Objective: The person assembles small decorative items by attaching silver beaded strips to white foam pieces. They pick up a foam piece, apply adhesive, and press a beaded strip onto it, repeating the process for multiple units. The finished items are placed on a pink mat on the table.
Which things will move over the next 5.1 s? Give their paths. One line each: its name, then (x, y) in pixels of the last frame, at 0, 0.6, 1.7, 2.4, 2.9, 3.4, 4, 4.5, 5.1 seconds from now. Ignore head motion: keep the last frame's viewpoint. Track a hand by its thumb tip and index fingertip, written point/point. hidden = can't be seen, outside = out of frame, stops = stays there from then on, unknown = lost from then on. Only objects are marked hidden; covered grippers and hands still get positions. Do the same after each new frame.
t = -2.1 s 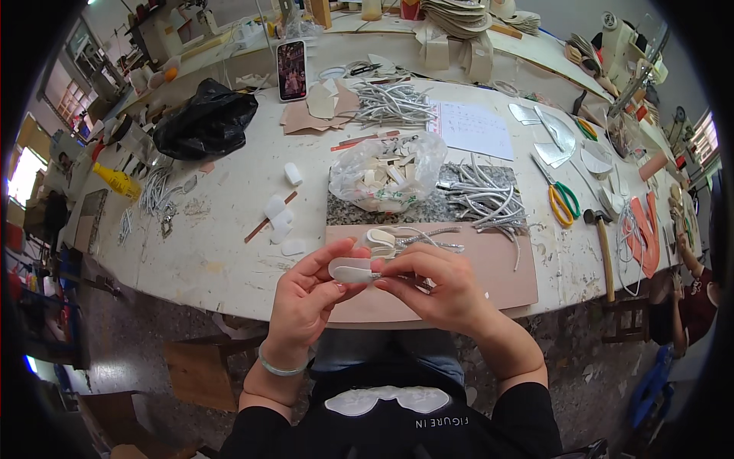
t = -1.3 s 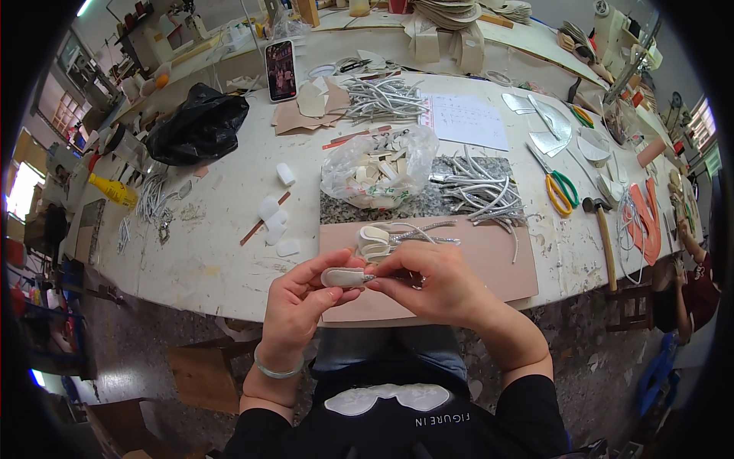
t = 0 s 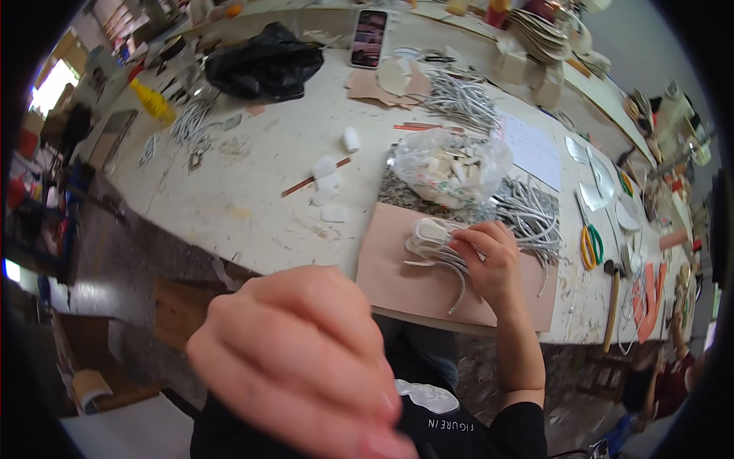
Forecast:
left hand: (380, 430)/(374, 448) (294, 207)/(283, 171) (288, 201)/(280, 200) (300, 224)/(287, 200) (310, 243)/(292, 218) (307, 250)/(288, 228) (332, 251)/(305, 228) (371, 191)/(374, 166) (444, 166)/(455, 155)
right hand: (454, 247)/(461, 234) (453, 248)/(458, 234) (373, 214)/(350, 207) (550, 146)/(550, 134) (593, 151)/(595, 152) (534, 109)/(532, 110) (548, 107)/(546, 105) (545, 98)/(548, 96) (578, 104)/(574, 106)

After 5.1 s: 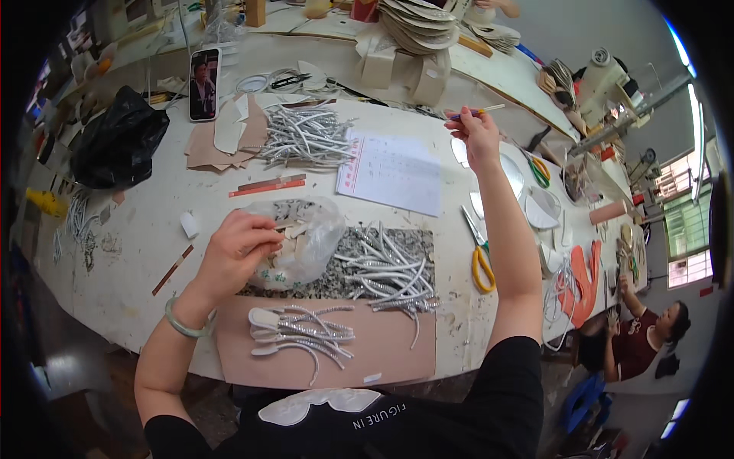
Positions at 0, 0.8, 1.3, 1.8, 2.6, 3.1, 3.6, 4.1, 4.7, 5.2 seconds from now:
thin blue and yellow pen: (475, 112) (259, 397) (235, 391) (238, 390) (283, 422) (280, 420) (274, 416) (249, 396) (241, 389) (246, 390)
left hand: (273, 246)/(281, 233) (251, 379)/(248, 370) (248, 375)/(244, 367) (249, 375)/(244, 367) (257, 262)/(261, 250) (270, 235)/(268, 224) (220, 280)/(225, 261) (227, 342)/(228, 334) stops
right hand: (468, 107)/(465, 108) (264, 376)/(267, 369) (253, 369)/(257, 366) (256, 368)/(261, 367) (285, 390)/(289, 388) (278, 389)/(282, 387) (274, 385)/(275, 380) (251, 363)/(255, 356) stops

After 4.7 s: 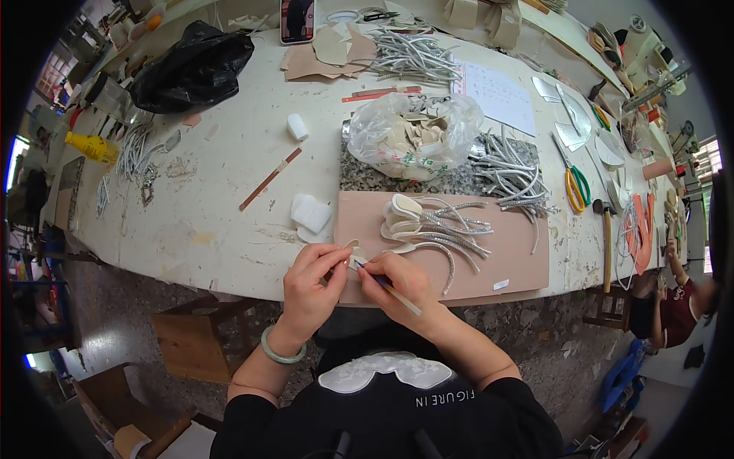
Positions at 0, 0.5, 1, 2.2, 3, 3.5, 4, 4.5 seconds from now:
thin blue and yellow pen: (391, 289) (398, 289) (394, 281) (507, 240) (562, 198) stops
small beige rounded tab: (352, 247) (351, 246) (350, 249) (345, 230) (350, 232) stops
left hand: (344, 262)/(348, 249) (344, 262)/(348, 249) (344, 269)/(348, 256) (338, 243)/(339, 229) (351, 212)/(348, 209) (346, 193)/(342, 186) (400, 257)/(407, 240) (409, 269)/(421, 254)
right hand: (361, 277)/(370, 273) (365, 277)/(374, 275) (364, 271)/(370, 265) (483, 238)/(486, 235) (539, 207)/(546, 201) (482, 250)/(488, 240) (433, 263)/(437, 249) (450, 281)/(437, 247)

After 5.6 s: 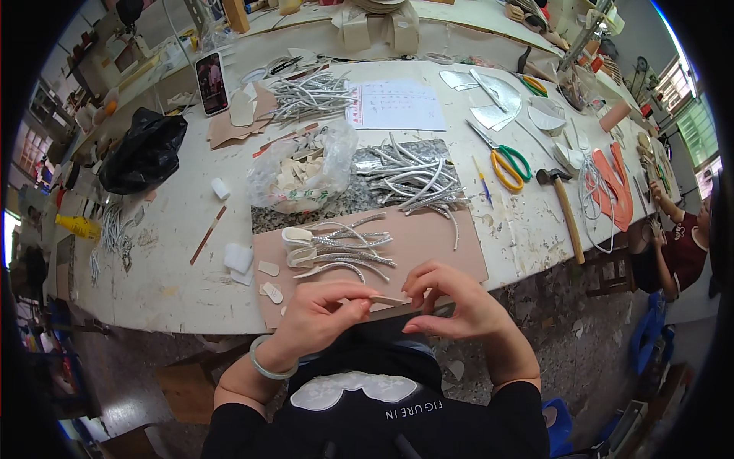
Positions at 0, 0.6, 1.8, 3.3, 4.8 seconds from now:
small beige rounded tab: (385, 301) (341, 281) (357, 240) (361, 250) (329, 309)
silver beaded strip: hidden (396, 197) (400, 213) (386, 248) (367, 299)
left hand: (362, 304)/(375, 291) (331, 291)/(334, 277) (348, 249)/(354, 235) (347, 255)/(349, 242) (222, 251)/(214, 257)
right hand: (411, 314)/(416, 306) (401, 204)/(398, 192) (407, 217)/(401, 209) (378, 257)/(376, 248) (349, 308)/(348, 308)

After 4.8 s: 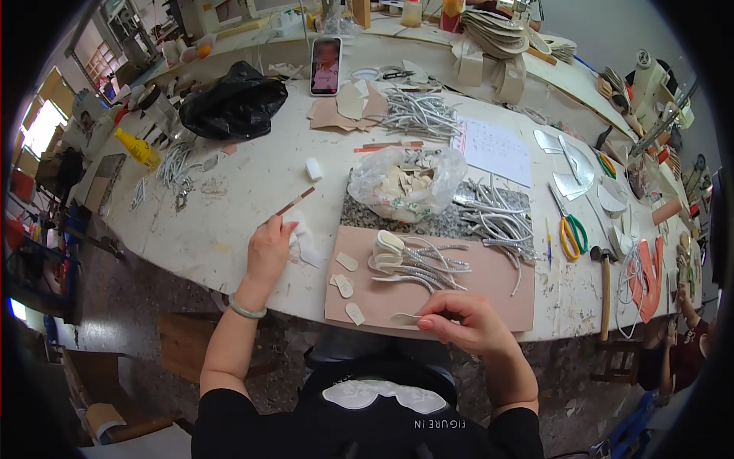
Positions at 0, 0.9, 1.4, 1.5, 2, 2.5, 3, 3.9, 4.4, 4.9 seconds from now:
small beige rounded tab: (404, 318) (287, 203) (269, 236) (269, 237) (270, 220) (271, 215) (290, 193) (305, 257) (315, 270) (314, 275)
silver beaded strip: (442, 318) (302, 224) (290, 241) (291, 241) (291, 229) (289, 226) (314, 204) (332, 243) (345, 271) (346, 278)
white oval foam piece: hidden (269, 240) (284, 246) (285, 246) (276, 233) (283, 229) (282, 224) (291, 236) (297, 244) (315, 252)
left hand: (292, 229)/(282, 232) (263, 237)/(267, 234) (272, 241)/(282, 234) (271, 242)/(281, 233) (268, 235)/(277, 223) (274, 237)/(277, 223) (284, 235)/(284, 223) (302, 254)/(318, 234) (286, 241)/(288, 222) (299, 244)/(313, 233)
right hand: (424, 322)/(420, 321) (289, 231)/(295, 225) (285, 253)/(287, 234) (287, 250)/(289, 237) (277, 237)/(285, 233) (287, 226)/(293, 223) (302, 209)/(312, 199) (325, 276)/(318, 252) (337, 282)/(332, 256) (330, 285)/(332, 272)

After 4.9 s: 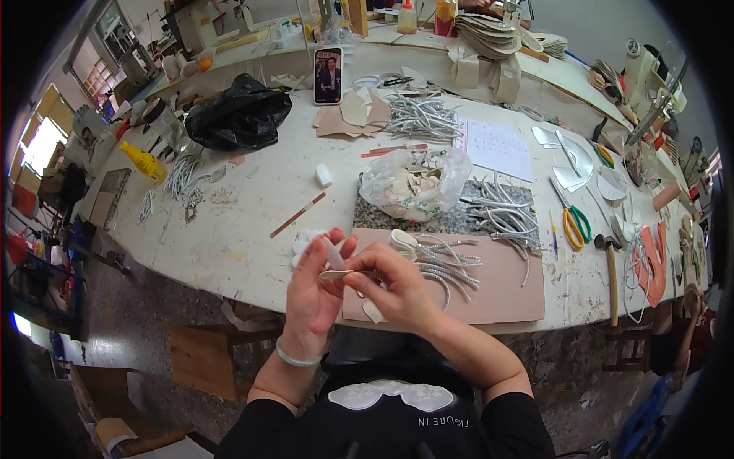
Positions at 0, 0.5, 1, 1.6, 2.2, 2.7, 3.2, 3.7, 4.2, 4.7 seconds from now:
small beige rounded tab: hidden (363, 261) (363, 261) (363, 261) (363, 261) (363, 261) (363, 261) (363, 261) (362, 237) (466, 242)
small beige rounded tab: (333, 274) (382, 320) (377, 307) (376, 298) (375, 298) (402, 238) (402, 238) (402, 238) (402, 238) hidden
silver beaded strip: (365, 274) (402, 305) (410, 297) (408, 294) (405, 296) (430, 250) (436, 251) (436, 251) (436, 251) hidden
white oval foam piece: (331, 252) (371, 287) (374, 302) (374, 296) (373, 298) (402, 239) (402, 239) (402, 239) (402, 239) hidden
silver beaded strip: hidden hidden hidden hidden hidden hidden (502, 230) (509, 214) (514, 236) (479, 274)
left hand: (316, 245)/(329, 234) (367, 281)/(379, 265) (369, 289)/(391, 286) (382, 298)/(394, 283) (381, 299)/(392, 283) (321, 254)/(318, 237) (320, 257)/(318, 242) (353, 262)/(350, 252) (356, 235)/(355, 234) (457, 243)/(465, 241)
right hand: (350, 282)/(351, 269) (408, 312)/(403, 298) (409, 303)/(414, 291) (407, 297)/(413, 288) (406, 300)/(409, 290) (432, 258)/(436, 250) (498, 232)/(502, 224) (506, 214)/(506, 204) (500, 234)/(508, 223) (477, 263)/(478, 235)

